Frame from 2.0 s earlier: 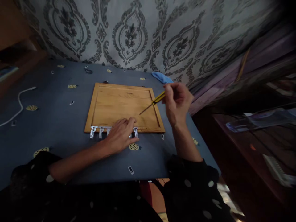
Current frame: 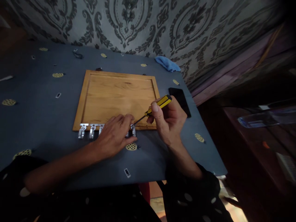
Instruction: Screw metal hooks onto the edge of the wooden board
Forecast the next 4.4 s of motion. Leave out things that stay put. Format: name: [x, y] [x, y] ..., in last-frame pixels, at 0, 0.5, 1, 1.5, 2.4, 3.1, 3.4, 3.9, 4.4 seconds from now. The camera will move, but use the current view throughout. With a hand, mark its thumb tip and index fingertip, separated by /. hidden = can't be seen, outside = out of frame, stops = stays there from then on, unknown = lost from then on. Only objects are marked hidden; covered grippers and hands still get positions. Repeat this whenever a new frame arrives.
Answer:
right hand: [151, 104]/[152, 111] [155, 103]/[155, 109] [151, 105]/[152, 110] [144, 109]/[151, 105] [144, 108]/[145, 107] [145, 107]/[147, 107] [145, 108]/[144, 104] [144, 108]/[143, 103] [146, 104]/[151, 106]

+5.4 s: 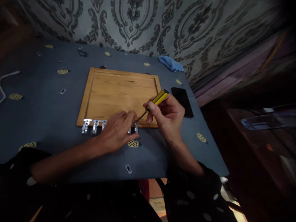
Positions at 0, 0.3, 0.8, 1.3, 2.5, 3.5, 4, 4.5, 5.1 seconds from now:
right hand: [147, 103]/[151, 104] [149, 102]/[146, 101] [152, 101]/[147, 97] [153, 102]/[148, 95] [154, 98]/[152, 97] [150, 102]/[150, 101] [150, 102]/[148, 100] [148, 100]/[146, 102] [153, 102]/[153, 103]

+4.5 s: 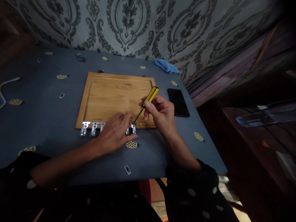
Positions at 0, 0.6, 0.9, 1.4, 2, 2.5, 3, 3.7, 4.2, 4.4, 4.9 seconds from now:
right hand: [143, 101]/[142, 103] [147, 103]/[148, 104] [143, 104]/[147, 107] [140, 107]/[147, 107] [142, 109]/[145, 108] [142, 104]/[141, 105] [149, 103]/[149, 104] [141, 107]/[149, 108] [142, 107]/[143, 106] [141, 108]/[146, 108] [143, 107]/[146, 107]

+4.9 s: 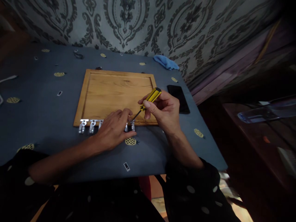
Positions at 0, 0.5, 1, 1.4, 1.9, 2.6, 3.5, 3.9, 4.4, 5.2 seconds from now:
right hand: [140, 103]/[145, 102] [141, 102]/[144, 102] [142, 100]/[141, 98] [142, 98]/[141, 98] [145, 97]/[145, 98] [139, 104]/[139, 97] [137, 101]/[145, 104] [143, 98]/[155, 101] [137, 101]/[150, 103] [137, 102]/[145, 102]

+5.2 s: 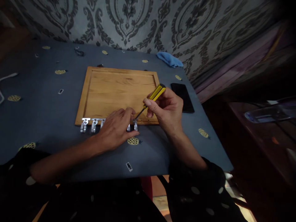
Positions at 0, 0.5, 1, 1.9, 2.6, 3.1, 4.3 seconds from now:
yellow and black screwdriver: [150, 102] [149, 100] [162, 95] [149, 101] [148, 99] [148, 100] [150, 102]
right hand: [141, 100]/[149, 100] [145, 100]/[144, 99] [156, 90]/[162, 97] [146, 100]/[145, 95] [144, 97]/[146, 99] [142, 98]/[151, 101] [139, 101]/[152, 103]

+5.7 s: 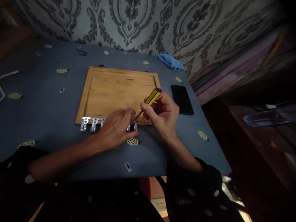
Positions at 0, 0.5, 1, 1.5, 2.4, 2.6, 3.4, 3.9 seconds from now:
right hand: [137, 103]/[150, 105] [145, 100]/[144, 98] [149, 100]/[147, 97] [151, 99]/[148, 95] [152, 98]/[157, 104] [148, 99]/[155, 104] [147, 103]/[147, 104] [141, 104]/[147, 105]

